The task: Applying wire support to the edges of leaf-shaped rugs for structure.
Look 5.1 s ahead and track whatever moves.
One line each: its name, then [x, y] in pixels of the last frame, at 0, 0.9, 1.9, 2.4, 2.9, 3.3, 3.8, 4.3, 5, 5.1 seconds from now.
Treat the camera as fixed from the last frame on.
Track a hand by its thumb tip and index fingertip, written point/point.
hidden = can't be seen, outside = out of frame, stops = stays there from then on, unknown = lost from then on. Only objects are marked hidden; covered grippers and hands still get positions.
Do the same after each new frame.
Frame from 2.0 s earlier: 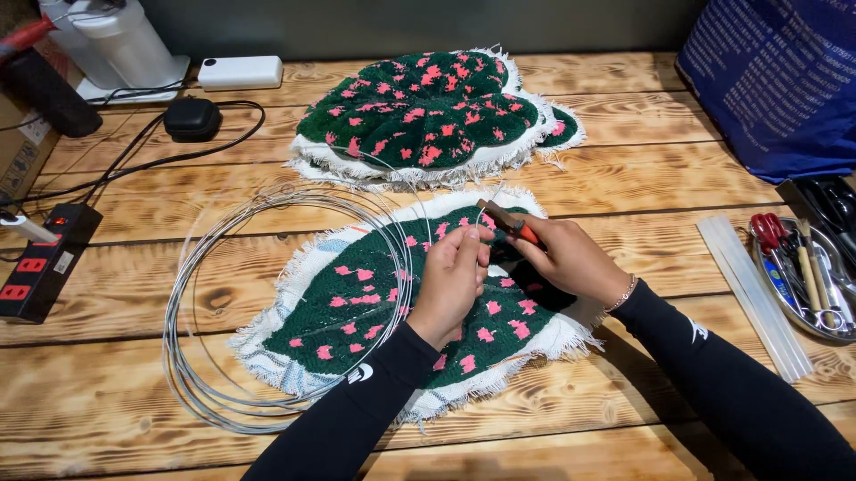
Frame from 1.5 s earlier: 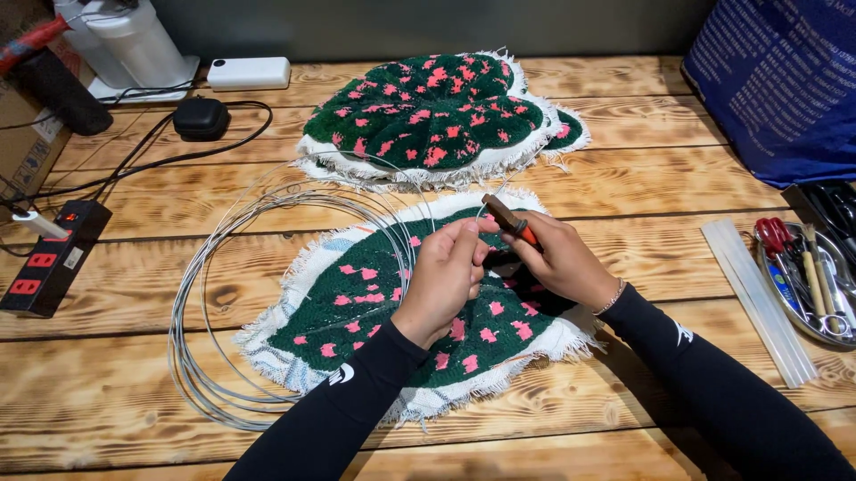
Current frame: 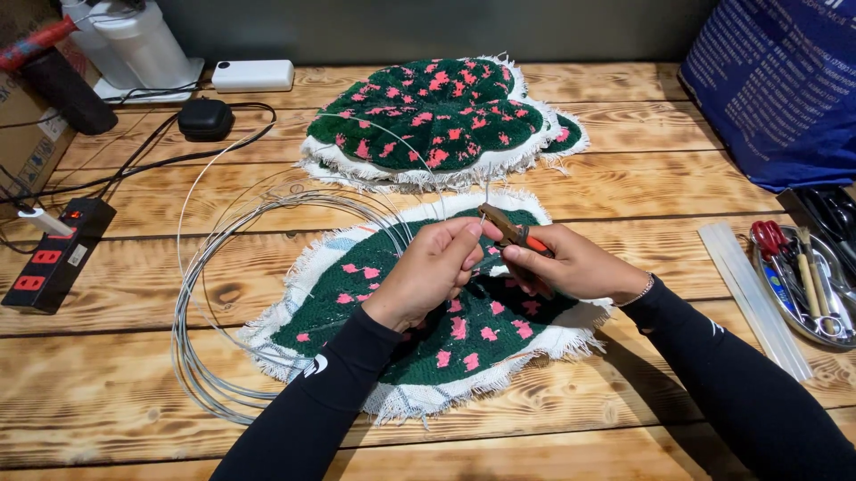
left hand: [478, 228]/[499, 240] [471, 245]/[494, 244] [473, 255]/[495, 248] stops
right hand: [507, 256]/[522, 278] [514, 253]/[525, 246] [518, 250]/[514, 233] [512, 258]/[519, 261] [507, 264]/[513, 262] [509, 269]/[514, 267] [517, 255]/[512, 234] [515, 260]/[517, 249] stops

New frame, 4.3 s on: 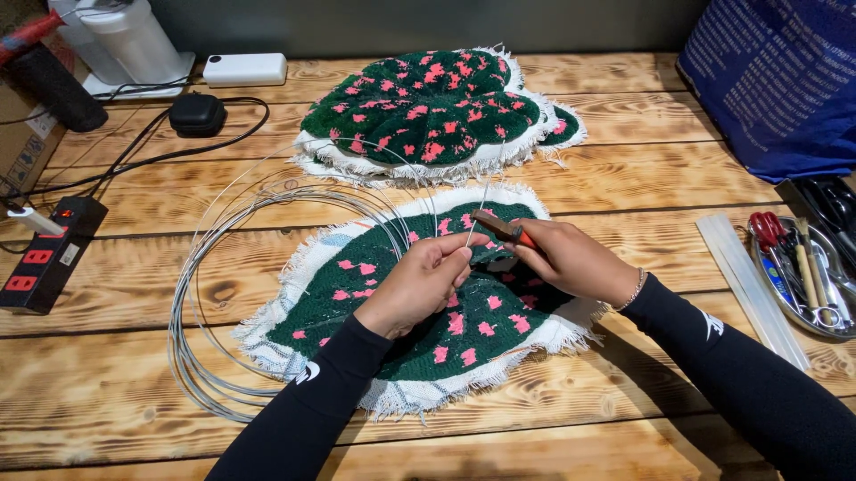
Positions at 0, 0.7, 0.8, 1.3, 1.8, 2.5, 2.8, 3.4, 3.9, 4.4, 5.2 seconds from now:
red and black handled pliers: [516, 237] [517, 239] [518, 239] [521, 242] [520, 227] [526, 215] [537, 218] [538, 227] stops
left hand: [468, 252]/[490, 240] [468, 253]/[493, 244] [468, 254]/[493, 244] [471, 255]/[496, 245] [465, 249]/[492, 246] [466, 257]/[496, 253] [476, 270]/[493, 264] [478, 279]/[485, 273] stops
right hand: [512, 251]/[514, 241] [509, 257]/[513, 247] [510, 258]/[514, 247] [509, 260]/[516, 263] [507, 241]/[523, 252] [512, 228]/[524, 237] [531, 234]/[554, 238] [536, 242]/[555, 239] [532, 249]/[550, 246] [535, 242]/[550, 240] [530, 241]/[551, 241]

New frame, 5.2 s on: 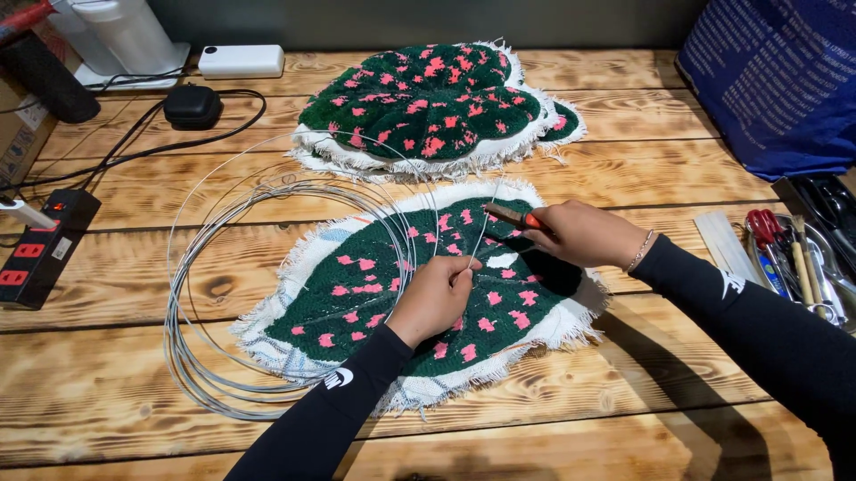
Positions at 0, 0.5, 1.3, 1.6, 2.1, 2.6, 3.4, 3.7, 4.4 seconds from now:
coil of silver wire: [290, 299] [292, 300] [290, 301] [289, 302] [290, 301] [290, 297] [291, 280] [271, 265] [195, 229]
red and black handled pliers: [528, 222] [528, 228] [522, 221] [525, 217] [509, 235] [531, 207] [554, 199] [560, 200] [642, 183]
left hand: [469, 273]/[477, 269] [470, 270]/[478, 265] [467, 262]/[488, 260] [468, 273]/[481, 272] [476, 266]/[487, 255] [425, 297]/[414, 246] [417, 261]/[418, 275] [383, 208]/[386, 219] [231, 84]/[231, 82]
right hand: [526, 236]/[547, 236] [522, 243]/[544, 253] [515, 233]/[536, 238] [527, 229]/[545, 223] [507, 251]/[524, 253] [523, 225]/[538, 227] [545, 216]/[552, 216] [551, 215]/[561, 223] [630, 189]/[633, 206]

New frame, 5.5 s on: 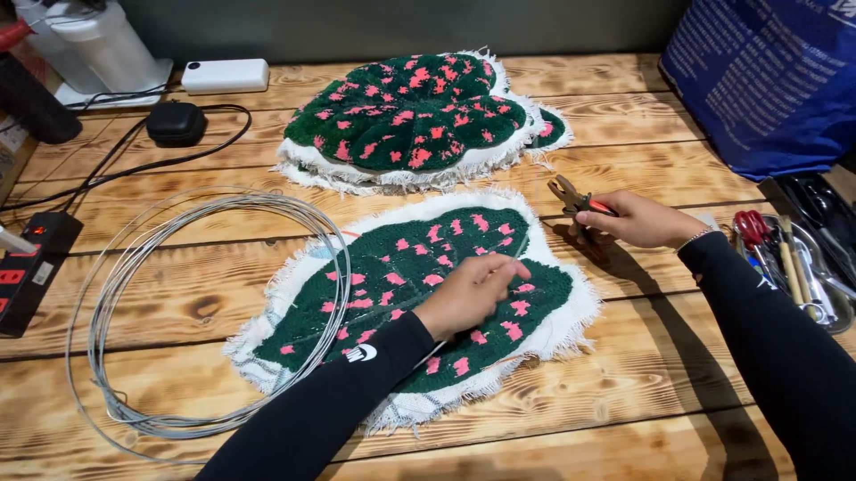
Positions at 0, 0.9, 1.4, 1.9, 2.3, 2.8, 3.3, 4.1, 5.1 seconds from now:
coil of silver wire: [217, 314] [220, 309] [226, 310] [222, 312] [221, 312] [226, 303] [221, 302] [225, 297] [237, 296]
red and black handled pliers: [586, 206] [609, 242] [607, 233] [608, 243] [577, 244] [616, 250] [576, 239] hidden [614, 230]
left hand: [519, 272]/[531, 283] [488, 291]/[495, 303] [467, 313]/[474, 321] [432, 332]/[438, 344] [436, 330]/[431, 345] [408, 277]/[404, 283] [398, 255]/[400, 252] [403, 235]/[406, 229] [453, 204]/[449, 206]
right hand: [580, 217]/[584, 231] [548, 242]/[562, 235] [557, 259]/[584, 257] [582, 237]/[600, 230] [534, 258]/[565, 250] [548, 221]/[568, 223] [545, 211]/[560, 219] [551, 236]/[542, 222] [472, 303]/[481, 300]

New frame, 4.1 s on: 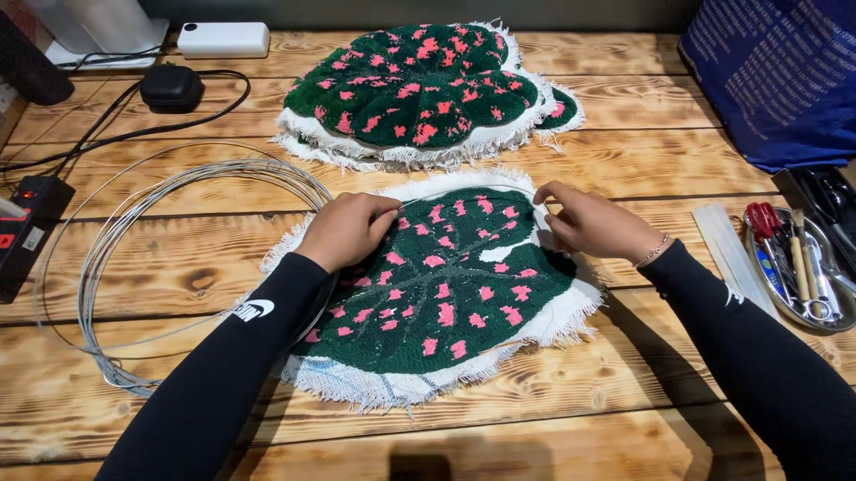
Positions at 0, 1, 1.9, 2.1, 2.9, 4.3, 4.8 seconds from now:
coil of silver wire: [203, 274] [215, 273] [220, 272] [220, 272] [218, 274] [213, 273] [222, 269]
left hand: [394, 215]/[398, 209] [448, 184]/[443, 186] [451, 203]/[441, 203] [449, 202]/[450, 197] [446, 211]/[456, 199] [479, 201]/[480, 191] [510, 200]/[495, 197]
right hand: [548, 222]/[539, 206] [463, 288]/[472, 286] [524, 288]/[526, 291] [530, 245]/[524, 242] [553, 255]/[545, 238] [547, 265]/[543, 242] [538, 263]/[541, 242]

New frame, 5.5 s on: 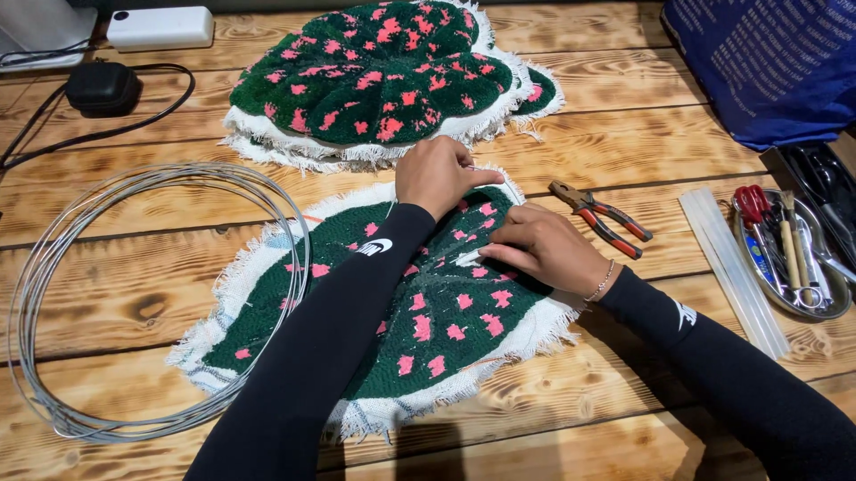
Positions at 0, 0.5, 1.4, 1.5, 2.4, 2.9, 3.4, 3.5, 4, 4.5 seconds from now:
left hand: [501, 181]/[463, 175] [475, 246]/[466, 244] [464, 252]/[468, 247] [465, 254]/[469, 249] [460, 263]/[473, 248] [462, 251]/[427, 160] [432, 178]/[429, 171] [428, 179]/[427, 172] [417, 199]/[424, 194] [377, 233]/[376, 214]
right hand: [488, 258]/[496, 248] [493, 243]/[496, 233] [518, 209]/[513, 198] [519, 214]/[510, 198] [506, 221]/[503, 202] [492, 249]/[499, 202] [480, 256]/[506, 214] [481, 256]/[499, 210] [477, 256]/[477, 186] [481, 248]/[480, 197]

